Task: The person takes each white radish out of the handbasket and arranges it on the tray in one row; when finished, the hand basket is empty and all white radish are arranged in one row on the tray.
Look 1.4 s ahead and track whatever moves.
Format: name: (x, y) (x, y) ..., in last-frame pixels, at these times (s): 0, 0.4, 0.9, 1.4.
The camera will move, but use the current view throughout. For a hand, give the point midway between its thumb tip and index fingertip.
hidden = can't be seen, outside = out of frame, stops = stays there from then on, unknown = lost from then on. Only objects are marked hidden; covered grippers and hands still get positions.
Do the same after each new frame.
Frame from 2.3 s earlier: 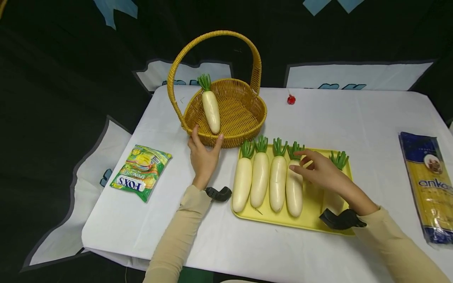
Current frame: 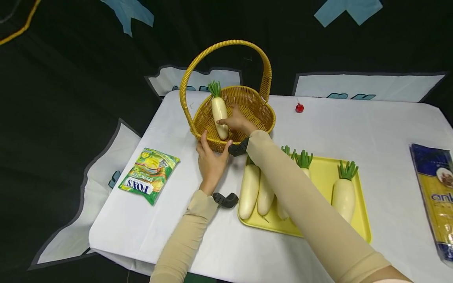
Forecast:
white radish with green top: (220, 116) (220, 116) (221, 117) (229, 110)

